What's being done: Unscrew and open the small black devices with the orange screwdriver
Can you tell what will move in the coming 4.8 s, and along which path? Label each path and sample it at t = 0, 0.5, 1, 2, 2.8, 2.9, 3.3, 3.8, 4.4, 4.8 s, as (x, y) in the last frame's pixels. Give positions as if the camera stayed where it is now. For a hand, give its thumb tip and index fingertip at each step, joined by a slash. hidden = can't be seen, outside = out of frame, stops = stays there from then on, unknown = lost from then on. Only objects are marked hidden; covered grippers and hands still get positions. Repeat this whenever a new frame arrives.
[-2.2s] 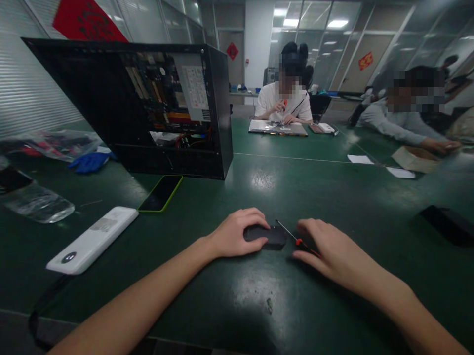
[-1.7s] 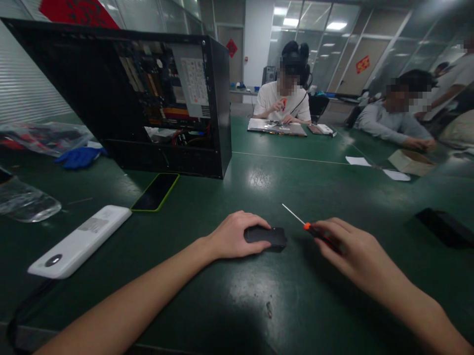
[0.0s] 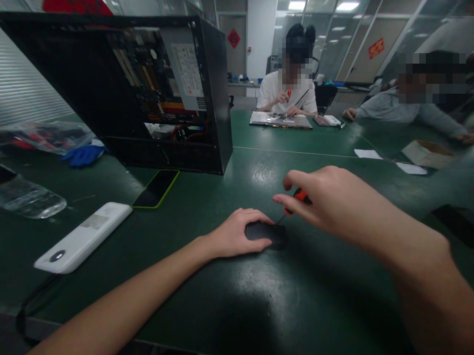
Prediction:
orange and black screwdriver: (292, 207) (291, 212) (293, 207) (288, 211) (287, 212) (291, 211) (290, 202) (293, 208) (283, 216) (281, 218)
left hand: (270, 244)/(275, 226) (272, 244)/(276, 228) (272, 245)/(276, 227) (270, 243)/(273, 226) (272, 242)/(275, 229) (272, 243)/(275, 229) (272, 244)/(276, 227) (264, 247)/(273, 227) (260, 245)/(269, 227) (260, 244)/(269, 227)
right hand: (280, 201)/(291, 197) (290, 221)/(297, 214) (287, 209)/(297, 204) (282, 212)/(286, 214) (282, 216)/(261, 207) (284, 215)/(274, 210) (289, 202)/(284, 194) (289, 204)/(291, 201) (280, 214)/(274, 212) (275, 216)/(275, 213)

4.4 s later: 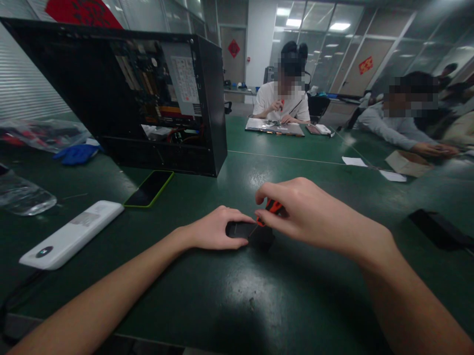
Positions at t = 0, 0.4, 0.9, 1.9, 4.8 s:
orange and black screwdriver: (266, 215) (263, 216) (265, 209) (256, 221) (277, 225)
right hand: (263, 212)/(258, 211) (258, 214)/(259, 212) (257, 196)/(261, 193) (259, 223)/(240, 214) (246, 231)/(268, 237)

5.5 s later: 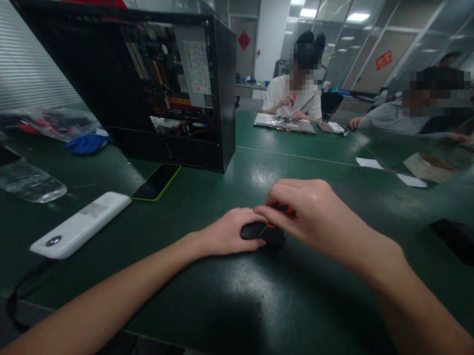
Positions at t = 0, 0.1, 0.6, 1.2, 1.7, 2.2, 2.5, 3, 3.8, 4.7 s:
orange and black screwdriver: (275, 219) (271, 219) (278, 218) (271, 225) (274, 223) (277, 231) (314, 221) (322, 234) (320, 243) (314, 232)
left hand: (263, 245)/(269, 228) (263, 245)/(268, 230) (265, 246)/(268, 231) (266, 244)/(271, 228) (263, 246)/(270, 231) (266, 252)/(271, 236) (272, 253)/(277, 234) (273, 254)/(278, 233) (273, 253)/(274, 232) (269, 250)/(272, 231)
right hand: (260, 212)/(271, 216) (262, 213)/(264, 214) (268, 221)/(263, 224) (274, 228)/(261, 231) (275, 217)/(271, 220) (286, 235)/(281, 239) (320, 227)/(314, 225) (332, 238)/(324, 237) (321, 244)/(322, 254) (305, 234)/(324, 248)

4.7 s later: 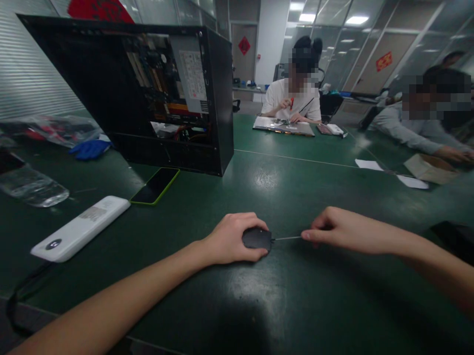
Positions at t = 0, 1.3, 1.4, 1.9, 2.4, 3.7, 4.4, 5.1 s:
orange and black screwdriver: (308, 236) (311, 249) (312, 249) (310, 247) (302, 242) (294, 240) (282, 240) (279, 240)
left hand: (264, 254)/(267, 234) (266, 254)/(269, 234) (266, 254)/(269, 234) (268, 255)/(271, 234) (268, 255)/(270, 234) (267, 253)/(270, 233) (267, 253)/(270, 232) (240, 251)/(250, 230)
right hand: (299, 237)/(319, 252) (309, 254)/(311, 252) (316, 252)/(314, 245) (317, 249)/(310, 244) (316, 242)/(306, 239) (301, 247)/(295, 240) (286, 249)/(280, 244) (282, 249)/(277, 241)

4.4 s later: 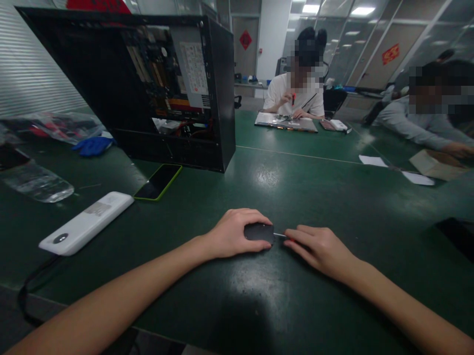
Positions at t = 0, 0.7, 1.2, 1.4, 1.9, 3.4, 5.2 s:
orange and black screwdriver: (285, 236) (281, 235) (278, 237) (278, 236) (278, 238) (296, 227) (297, 231)
small black device with green circuit board: (258, 235) (250, 236) (252, 242) (251, 242) (249, 240) (249, 240) hidden
flat black device cover: hidden (250, 230) (251, 231) (251, 230) (249, 228) (248, 211) (247, 214)
left hand: (270, 248)/(273, 228) (243, 246)/(253, 225) (246, 247)/(254, 225) (246, 248)/(254, 224) (243, 243)/(251, 223) (245, 203)/(246, 205) (243, 218)/(247, 203)
right hand: (289, 244)/(283, 239) (285, 244)/(280, 237) (281, 242)/(275, 238) (281, 243)/(275, 238) (281, 244)/(276, 240) (293, 231)/(292, 228) unknown

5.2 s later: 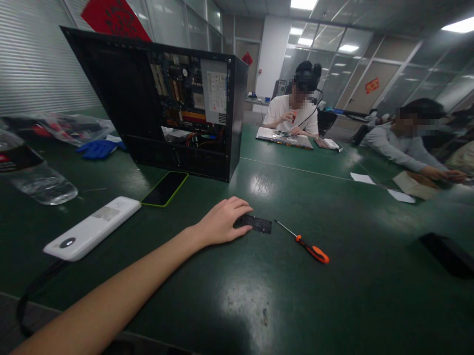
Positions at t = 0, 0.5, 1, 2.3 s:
flat black device cover: (253, 223) (253, 225) (252, 221) (258, 233)
left hand: (250, 227)/(253, 213) (246, 227)/(246, 220) (244, 223)/(245, 217) (253, 241)/(259, 233)

